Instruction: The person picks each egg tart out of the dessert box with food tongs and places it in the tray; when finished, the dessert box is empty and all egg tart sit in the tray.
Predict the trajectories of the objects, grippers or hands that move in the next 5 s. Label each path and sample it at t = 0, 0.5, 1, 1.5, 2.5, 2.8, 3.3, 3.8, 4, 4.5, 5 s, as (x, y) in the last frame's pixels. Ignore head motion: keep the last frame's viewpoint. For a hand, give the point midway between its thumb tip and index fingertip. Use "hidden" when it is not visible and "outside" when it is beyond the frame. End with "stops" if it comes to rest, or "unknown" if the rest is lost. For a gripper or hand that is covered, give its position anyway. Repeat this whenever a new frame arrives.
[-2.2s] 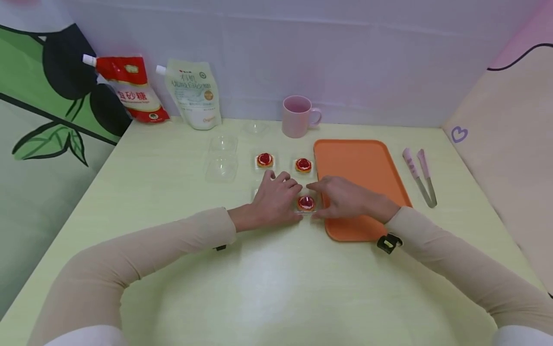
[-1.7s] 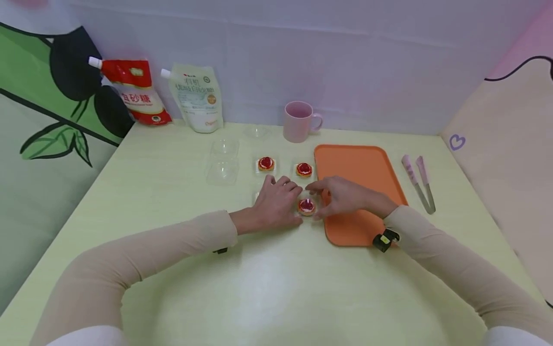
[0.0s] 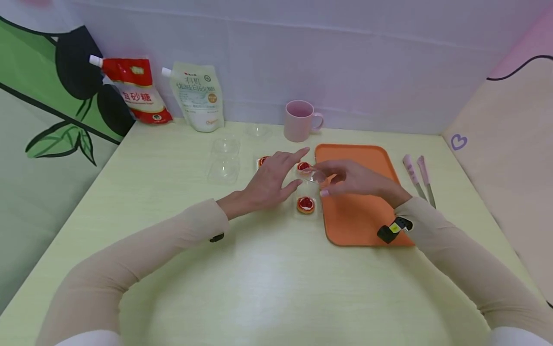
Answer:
clear plastic dome lid: (310, 179) (298, 167) (290, 162) (270, 158) (228, 182) (223, 193) (220, 199) stops
left hand: (297, 166) (285, 156) (273, 151) (243, 143) (205, 177) (202, 188) (199, 197) (196, 191) (193, 187) (201, 176) (226, 166)
right hand: (306, 181) (299, 166) (289, 155) (267, 147) (229, 174) (225, 184) (220, 191) (227, 185) (235, 176) (294, 143) (384, 142)

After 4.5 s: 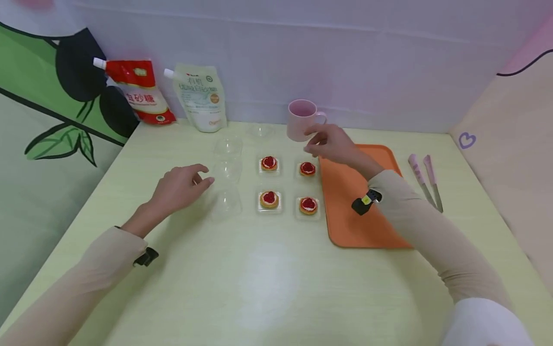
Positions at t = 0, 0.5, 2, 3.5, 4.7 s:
pink-tipped metal tongs: (429, 184) (429, 184) (429, 175) (307, 182) (278, 184)
left hand: (203, 177) (229, 166) (260, 197) stops
right hand: (297, 143) (389, 141) (419, 171) (303, 183) (275, 180)

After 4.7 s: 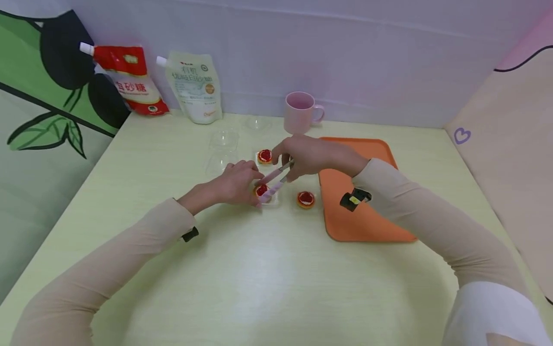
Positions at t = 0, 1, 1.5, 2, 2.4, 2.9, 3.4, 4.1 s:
pink-tipped metal tongs: (278, 179) (276, 171) (278, 169) (279, 166) (280, 168) (283, 167) (295, 157) (361, 133)
red-topped egg tart: (263, 192) (262, 192) (262, 191) (265, 192) (264, 192) (266, 190) (273, 179) (337, 147)
right hand: (274, 175) (257, 178) (259, 177) (263, 177) (263, 178) (264, 178) (276, 166) (337, 137)

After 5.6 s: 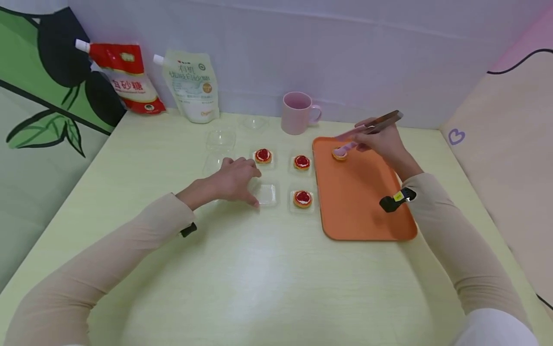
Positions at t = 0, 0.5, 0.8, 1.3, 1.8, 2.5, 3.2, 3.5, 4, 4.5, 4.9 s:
pink-tipped metal tongs: (368, 132) (335, 125) (311, 124) (287, 128) (280, 129) (277, 131) (280, 131) (299, 121) (359, 117) (388, 131) (390, 138)
red-topped egg tart: (263, 156) (263, 156) (263, 156) (263, 156) (263, 153) (263, 153) (265, 150) (278, 139) (329, 130) (360, 142) (363, 151)
left hand: (252, 191) (254, 168) (250, 154) stops
right hand: (345, 132) (312, 127) (289, 127) (271, 132) (264, 136) (261, 137) (265, 136) (280, 125) (336, 117) (367, 131) (369, 138)

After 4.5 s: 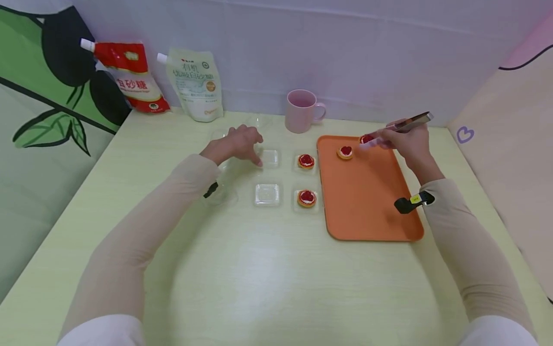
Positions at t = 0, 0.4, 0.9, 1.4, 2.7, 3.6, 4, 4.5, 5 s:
pink-tipped metal tongs: (396, 130) (398, 137) (396, 136) (401, 131) (343, 137) (325, 139) (322, 139) (327, 138) (369, 134)
red-topped egg tart: (306, 161) (306, 161) (306, 161) (306, 161) (306, 161) (302, 158) (303, 157) (306, 157) (340, 151)
left hand: (254, 153) (255, 153) (255, 153) (255, 153) (292, 156) (296, 161) (295, 164) (295, 160) (295, 159)
right hand: (374, 130) (377, 137) (374, 137) (377, 131) (321, 139) (307, 144) (303, 145) (308, 143) (343, 138)

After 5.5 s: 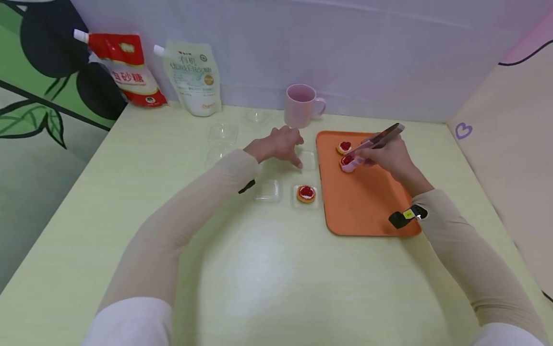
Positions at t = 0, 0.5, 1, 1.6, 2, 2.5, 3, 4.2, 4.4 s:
pink-tipped metal tongs: (374, 145) (382, 135) (368, 142) (335, 169) (329, 170) (324, 171) (326, 172) (394, 143) (399, 143)
red-topped egg tart: (306, 193) (306, 193) (306, 193) (306, 193) (306, 193) (302, 193) (302, 193) (361, 157) (371, 158)
left hand: (295, 155) (295, 155) (296, 152) (295, 192) stops
right hand: (351, 148) (358, 137) (341, 145) (315, 176) (311, 178) (307, 179) (306, 180) (366, 146) (373, 147)

